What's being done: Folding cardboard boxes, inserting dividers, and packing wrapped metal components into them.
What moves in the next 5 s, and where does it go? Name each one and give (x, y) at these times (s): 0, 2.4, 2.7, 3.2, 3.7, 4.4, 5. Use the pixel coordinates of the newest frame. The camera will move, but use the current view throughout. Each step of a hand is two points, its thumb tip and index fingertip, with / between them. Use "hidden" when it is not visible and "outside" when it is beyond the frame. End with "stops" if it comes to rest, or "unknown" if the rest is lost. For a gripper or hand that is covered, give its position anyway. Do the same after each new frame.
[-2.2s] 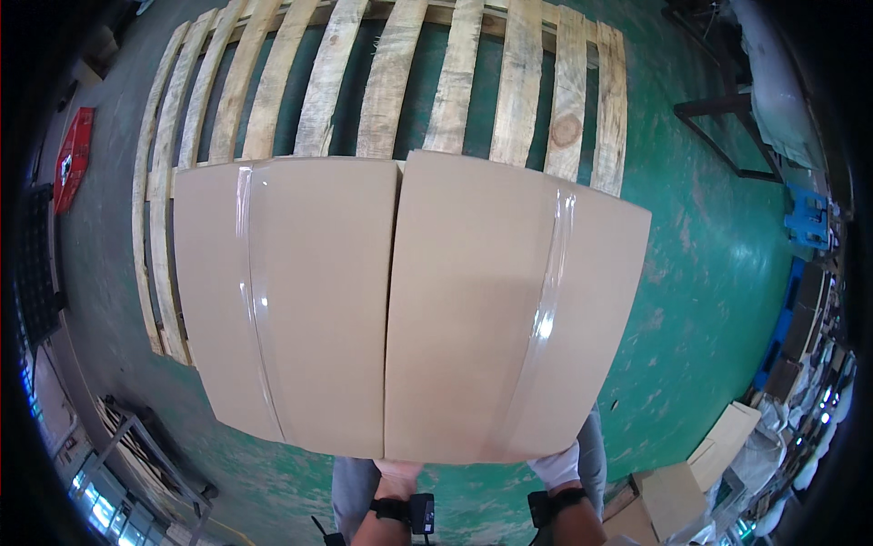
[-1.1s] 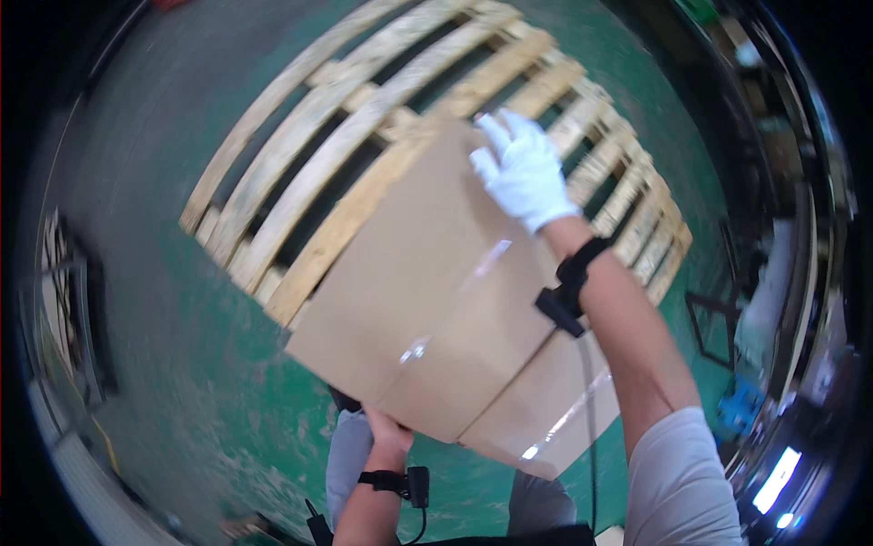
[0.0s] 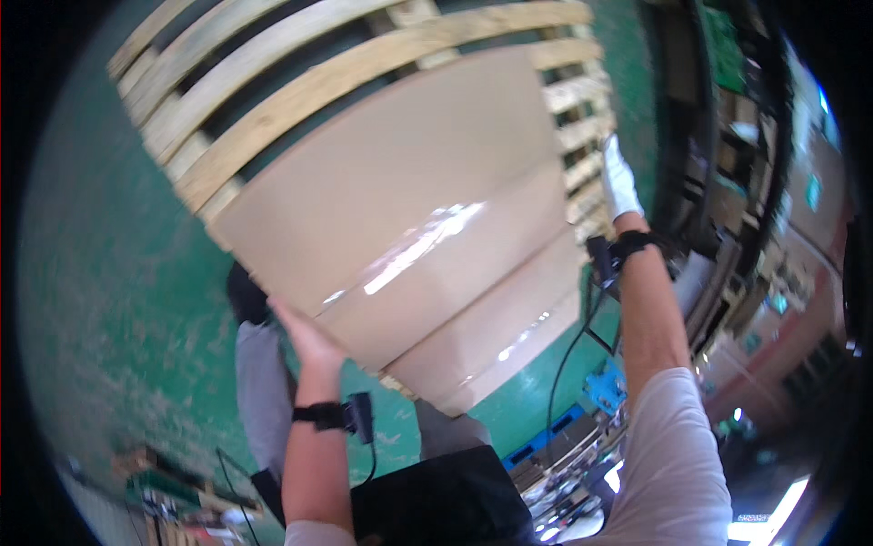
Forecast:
sealed cardboard box: (402, 218) (713, 332) hidden hidden hidden hidden hidden
folding cardboard carton: hidden (707, 339) (707, 340) (725, 382) (777, 391) (748, 358) (757, 376)
left hand: (281, 296)/(315, 270) (669, 279)/(663, 273) (717, 269)/(709, 255) (736, 307)/(722, 306) (775, 367)/(777, 360) (780, 357)/(774, 353) (764, 350)/(758, 354)
right hand: (615, 142)/(605, 145) (651, 386)/(640, 378) (655, 387)/(647, 383) (690, 431)/(685, 430) (761, 441)/(744, 446) (740, 425)/(728, 434) (768, 402)/(757, 401)

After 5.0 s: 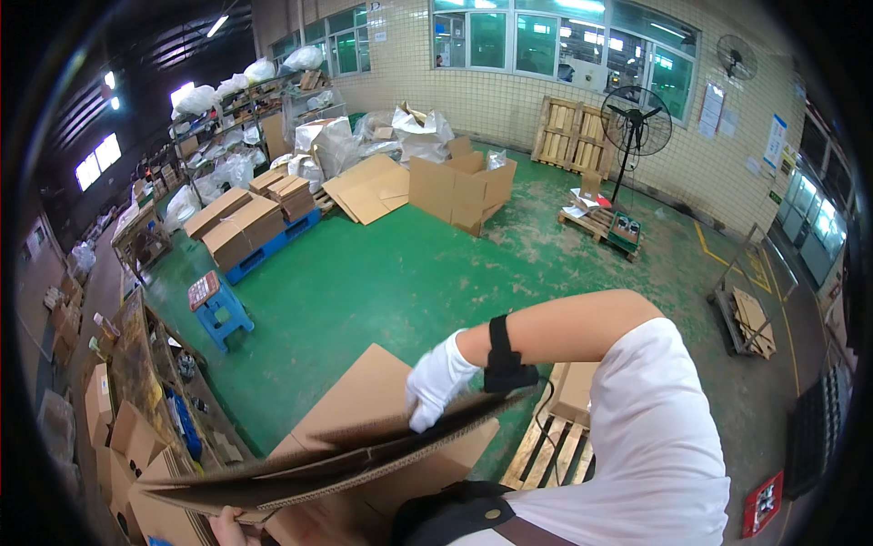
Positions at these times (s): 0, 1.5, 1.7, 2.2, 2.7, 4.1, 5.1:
folding cardboard carton: (341, 461) (309, 467) (305, 478) (318, 478) (317, 489) (309, 503) (282, 482)
blue tape dispenser: outside outside outside outside outside (172, 533) (278, 478)
left hand: (231, 506)/(219, 486) (375, 524)/(317, 509) outside/(335, 512) (398, 517)/(400, 488) outside (288, 479)/(267, 476) (267, 480)/(278, 478)
right hand: (421, 429)/(421, 416) (396, 476)/(349, 439) (395, 473)/(349, 441) (358, 442)/(333, 428) (355, 411)/(340, 415) (177, 518)/(178, 499) (319, 453)/(284, 442)

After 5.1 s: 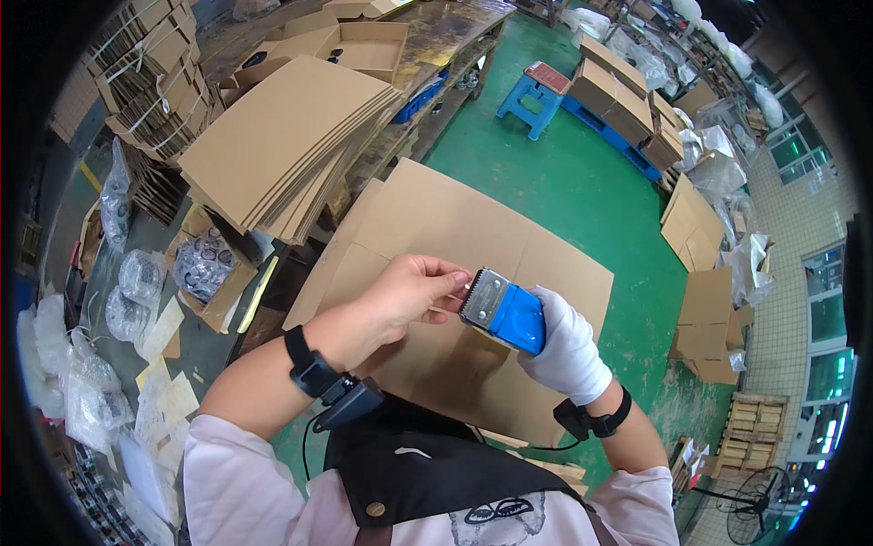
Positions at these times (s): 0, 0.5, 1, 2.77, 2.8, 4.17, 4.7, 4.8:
folding cardboard carton: (471, 293) (459, 302) (459, 287) (454, 359) (455, 355) (474, 336) stops
blue tape dispenser: (502, 314) (394, 262) (433, 284) (635, 453) (641, 452) (182, 392) stops
cardboard grid divider: hidden hidden hidden hidden hidden (157, 206) (148, 238) (163, 234)
left hand: (468, 273)/(471, 283) (368, 249)/(374, 252) (413, 221)/(438, 233) (375, 312)/(371, 263) (382, 307)/(382, 262) (146, 189)/(151, 199) (138, 212)/(130, 219) (146, 190)/(139, 211)
right hand: (526, 337)/(533, 294) (389, 270)/(391, 231) (427, 280)/(442, 290) (628, 463)/(624, 463) (635, 468)/(630, 465) (279, 235)/(282, 204) (315, 177)/(349, 186) (299, 169)/(337, 171)

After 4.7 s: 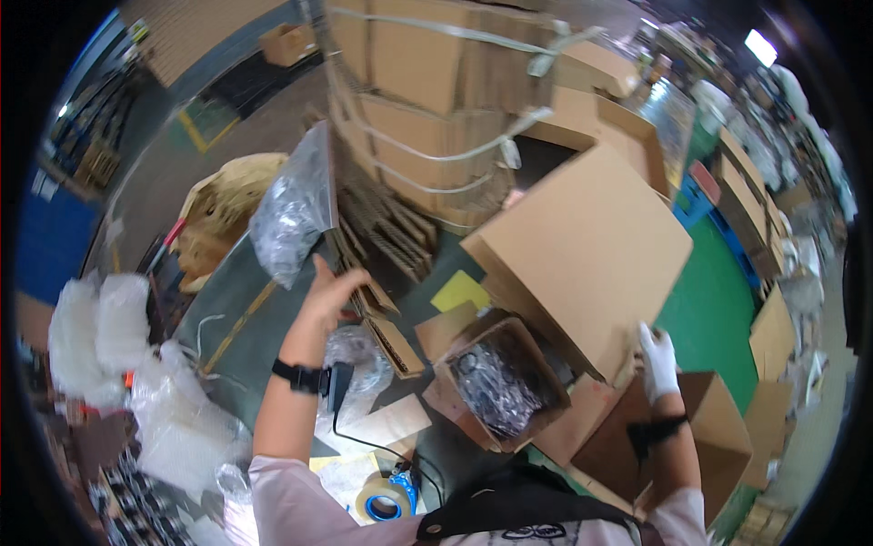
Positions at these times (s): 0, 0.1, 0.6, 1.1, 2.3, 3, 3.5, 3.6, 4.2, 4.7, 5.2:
flat cardboard sheet: (580, 259) (581, 251) (593, 248) (573, 241) (754, 482) (680, 467) (680, 467) (680, 467) hidden hidden hidden
cardboard grid divider: (371, 307) (379, 298) (381, 292) (382, 298) (374, 456) (455, 469) (711, 403) (763, 427) (669, 432) (658, 428) (617, 408)
left hand: (366, 272)/(321, 259) (366, 232)/(327, 244) (349, 221)/(339, 235) (346, 224)/(343, 231) outside/(204, 473) outside/(423, 523) (748, 478)/(761, 426) (770, 476)/(801, 431) (670, 363)/(656, 362) (659, 400)/(656, 357) (616, 439)/(631, 406)
right hand: (639, 326)/(647, 332) (626, 312)/(642, 316) (634, 305)/(632, 316) (628, 288)/(628, 301) (753, 541)/(757, 534) (646, 517)/(645, 503) (755, 491)/(779, 427) (791, 474)/(814, 404) (709, 487)/(694, 485) (709, 456)/(716, 435) (637, 450)/(659, 403)

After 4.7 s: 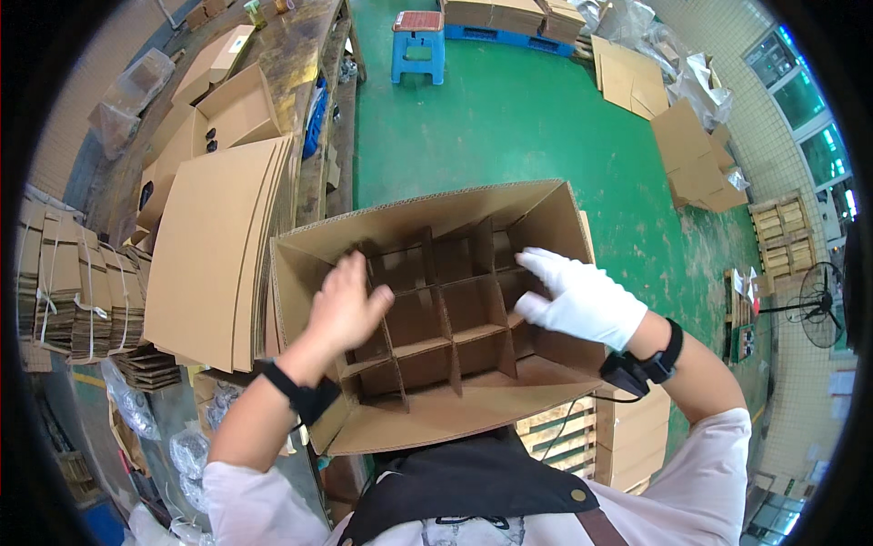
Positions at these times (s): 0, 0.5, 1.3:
cardboard grid divider: (439, 317) (414, 313) (360, 493)
left hand: (392, 297)/(354, 258) (417, 355)/(410, 309) outside
right hand: (523, 311)/(527, 267) (471, 338)/(452, 273) (380, 518)/(391, 513)

